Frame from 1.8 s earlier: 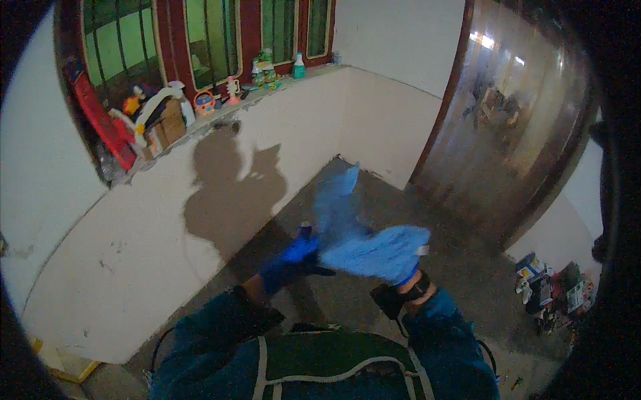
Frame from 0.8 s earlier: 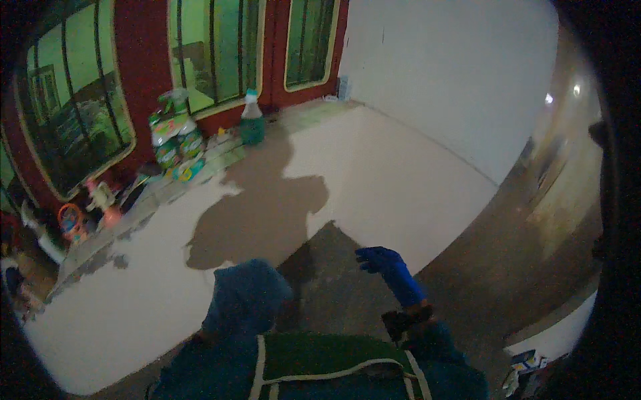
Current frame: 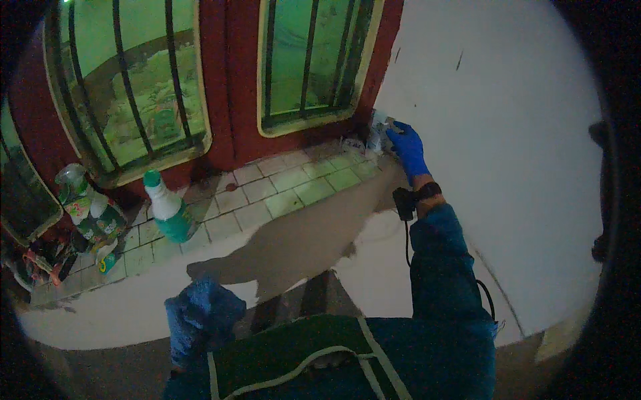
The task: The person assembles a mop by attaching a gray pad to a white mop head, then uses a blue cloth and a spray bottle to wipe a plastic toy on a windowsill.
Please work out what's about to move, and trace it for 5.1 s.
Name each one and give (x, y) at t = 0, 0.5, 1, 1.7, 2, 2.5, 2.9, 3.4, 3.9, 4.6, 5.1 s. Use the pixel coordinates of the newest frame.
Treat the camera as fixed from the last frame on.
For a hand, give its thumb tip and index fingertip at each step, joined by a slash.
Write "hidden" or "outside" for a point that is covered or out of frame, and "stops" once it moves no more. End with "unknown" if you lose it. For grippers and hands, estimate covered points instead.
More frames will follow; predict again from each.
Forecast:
blue cloth: (203, 314) (224, 311) (215, 325) (209, 336) (205, 355) (246, 347) (272, 340) (308, 329) (300, 334) (290, 346) (287, 345)
small white carton: (380, 131) (379, 134) (292, 154) (259, 172) (247, 208) (234, 317) (246, 323) (276, 310) (267, 315) (257, 327) (253, 327)
small jar with gold lid: hidden hidden hidden hidden hidden hidden hidden hidden (350, 131) (298, 186) (298, 186)
left hand: (230, 308)/(221, 300) (251, 313)/(234, 288) (228, 308)/(222, 289) (203, 323)/(215, 311) (221, 334)/(222, 320) (227, 339)/(182, 302) (256, 341)/(239, 314) (293, 323)/(267, 305) (286, 326)/(253, 308) (275, 339)/(247, 323) (270, 337)/(242, 321)
right hand: (388, 130)/(393, 125) (379, 127)/(388, 123) (302, 152)/(298, 141) (269, 177)/(260, 160) (277, 222)/(258, 221) (253, 310)/(238, 306) (300, 238)/(286, 230) (354, 136)/(356, 133) (344, 140)/(347, 135) (347, 147)/(349, 141) (356, 133)/(356, 139)

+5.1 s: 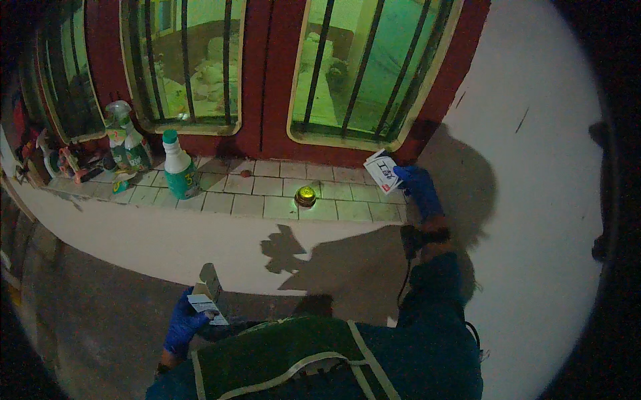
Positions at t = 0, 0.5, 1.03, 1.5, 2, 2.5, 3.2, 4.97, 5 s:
blue cloth: (222, 331) (220, 334) (221, 336) (213, 338) (211, 338) (200, 344) (174, 351) outside outside
small white carton: (207, 300) (209, 301) (207, 305) (194, 310) (195, 307) (182, 315) (151, 324) hidden hidden
green and white bottle: (179, 167) (179, 167) (179, 167) (179, 167) (179, 167) (179, 171) (144, 204) hidden hidden
white and navy packets: (383, 171) (360, 170) (263, 169) (225, 182) (225, 182) (225, 182) (225, 182) hidden hidden
small jar with gold lid: (306, 196) (306, 196) (306, 196) (310, 195) (247, 181) (234, 186) hidden hidden hidden
left hand: (212, 315)/(199, 289) (211, 316)/(202, 294) (209, 316)/(201, 295) (197, 321)/(191, 305) (197, 319)/(189, 300) (184, 327)/(175, 311) (157, 337)/(150, 322) unknown
right hand: (398, 171)/(396, 178) (365, 181)/(358, 175) (282, 162)/(276, 165) (309, 197)/(307, 182) (250, 191)/(247, 164) (173, 147)/(178, 111) (165, 180)/(153, 154) unknown

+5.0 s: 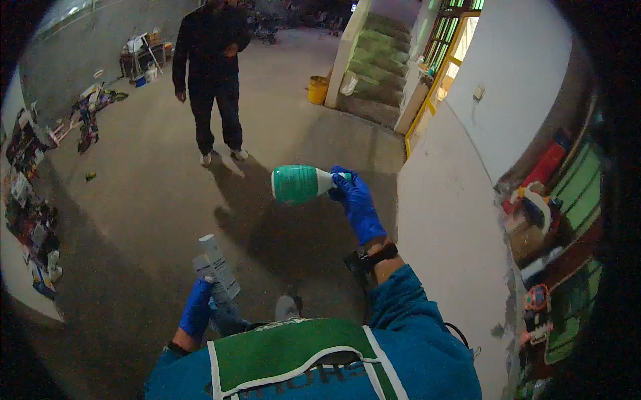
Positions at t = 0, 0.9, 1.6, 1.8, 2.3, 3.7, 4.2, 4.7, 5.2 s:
blue cloth: (227, 318) (232, 151) (272, 99) (283, 93) (277, 91) (289, 72) (306, 69) (346, 98) (373, 110)
small white carton: (216, 270) (232, 131) (275, 85) (285, 79) (277, 81) (290, 67) (315, 66) (358, 95) (388, 110)
green and white bottle: (307, 183) (400, 67) (412, 78) (364, 73) (309, 65) (306, 60) (339, 66) (419, 109) (433, 135)
left hand: (208, 283)/(216, 278) (226, 134)/(230, 138) (272, 84)/(276, 89) (284, 76)/(285, 81) (275, 77)/(276, 81) (288, 64)/(290, 70) (312, 67)/(312, 65) (356, 94)/(358, 96) (382, 107)/(386, 110)
right hand: (337, 179)/(336, 173) (411, 66)/(411, 72) (417, 76)/(420, 78) (374, 73)/(373, 74) (318, 65)/(319, 63) (314, 64)/(314, 64) (347, 73)/(349, 73) (426, 119)/(429, 122) (433, 144)/(436, 149)

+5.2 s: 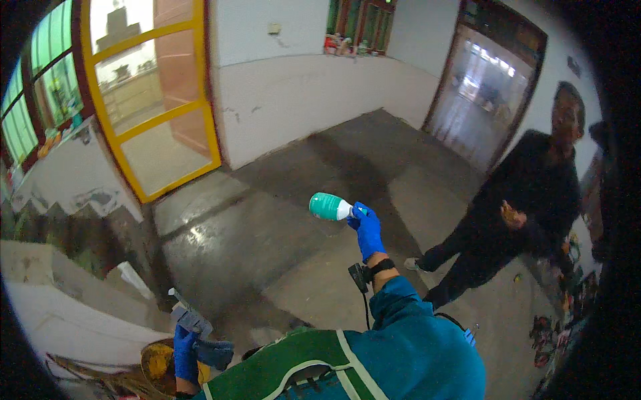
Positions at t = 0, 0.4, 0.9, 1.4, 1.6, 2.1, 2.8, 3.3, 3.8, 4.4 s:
blue cloth: (213, 354) (187, 326) (191, 326) (172, 353) (163, 363) (211, 350) (295, 365) (269, 267) (324, 113) (326, 74)
small white carton: (189, 317) (169, 291) (160, 297) (142, 331) (136, 339) (175, 329) hidden hidden hidden hidden
green and white bottle: (334, 208) (283, 230) (223, 257) (203, 264) (190, 266) (200, 271) (185, 282) (206, 248) hidden hidden
left hand: (192, 333)/(186, 320) (171, 305)/(174, 298) (172, 319)/(173, 307) (151, 343)/(153, 334) (144, 337)/(153, 334) (180, 326)/(191, 329) (247, 363)/(248, 359) (249, 246)/(247, 244) (323, 74)/(319, 82) (326, 71)/(327, 80)
right hand: (354, 211)/(353, 206) (301, 226)/(297, 225) (235, 245)/(237, 240) (222, 253)/(222, 252) (212, 253)/(210, 256) (213, 246)/(213, 245) (187, 265)/(184, 248) (288, 199)/(284, 207) (327, 130)/(314, 131) (328, 65)/(322, 70)

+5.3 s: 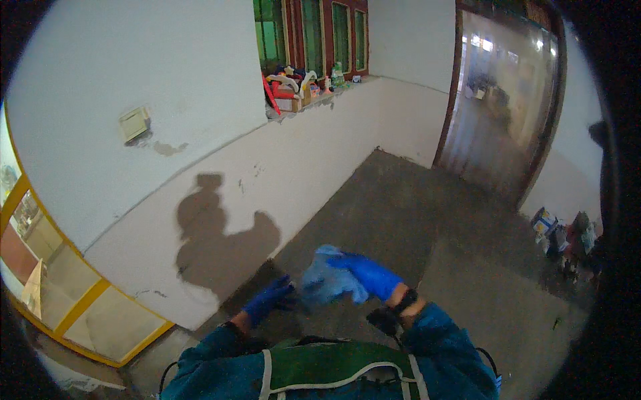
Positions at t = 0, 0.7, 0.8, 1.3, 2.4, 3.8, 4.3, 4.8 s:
blue cloth: (329, 278) (374, 151) (386, 140) (390, 107) (359, 89) (338, 104) (321, 74) (309, 71)
red and white plastic toy frame: (280, 88) (280, 88) (280, 88) (280, 88) (290, 81) (280, 62) stops
navy and white plastic toy frame: (302, 80) (302, 80) (302, 80) (302, 80) (297, 72) (294, 61) (295, 65) (301, 64)
left hand: (295, 288)/(299, 287) (374, 144)/(377, 136) (354, 111)/(353, 105) (306, 79)/(305, 82) (295, 72)/(294, 73) (292, 61)/(289, 62) stops
right hand: (331, 265)/(322, 270) (363, 147)/(362, 151) (372, 140)/(374, 140) (386, 108)/(385, 109) (356, 90)/(355, 90) (330, 101)/(325, 102) (313, 66)/(314, 70) (301, 65)/(302, 67)

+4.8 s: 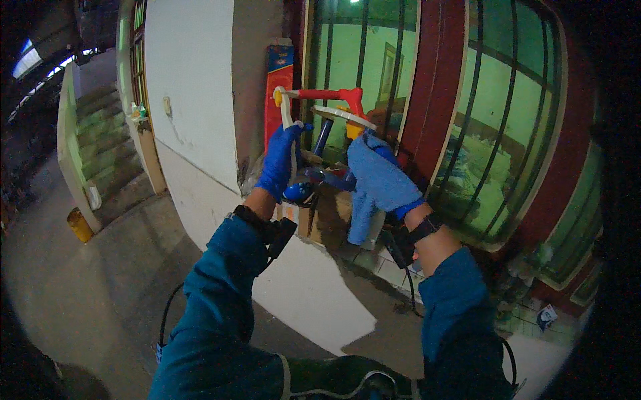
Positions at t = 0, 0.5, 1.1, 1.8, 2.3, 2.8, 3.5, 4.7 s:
blue cloth: (377, 183) (422, 210) (444, 289) (448, 298) (431, 296) (421, 331) (314, 387) (249, 367)
red and white plastic toy frame: (316, 118) (317, 142) (316, 161) (326, 157) (321, 154) stops
navy and white plastic toy frame: (338, 146) (378, 145) (420, 222) (416, 244) (391, 274) (367, 318) (263, 357) (211, 345)
left hand: (298, 125)/(308, 128) (286, 124)/(300, 131) (278, 135)/(295, 141) (308, 174)/(298, 145) (337, 272)/(323, 246) (328, 312)/(329, 293) (239, 334)/(247, 321) (195, 331)/(197, 312)
right hand: (356, 152)/(351, 157) (430, 161)/(414, 176) (459, 258)/(448, 256) (436, 273)/(434, 273) (445, 263)/(438, 258) (441, 280)/(421, 273) (309, 354)/(306, 334) (242, 343)/(241, 330)

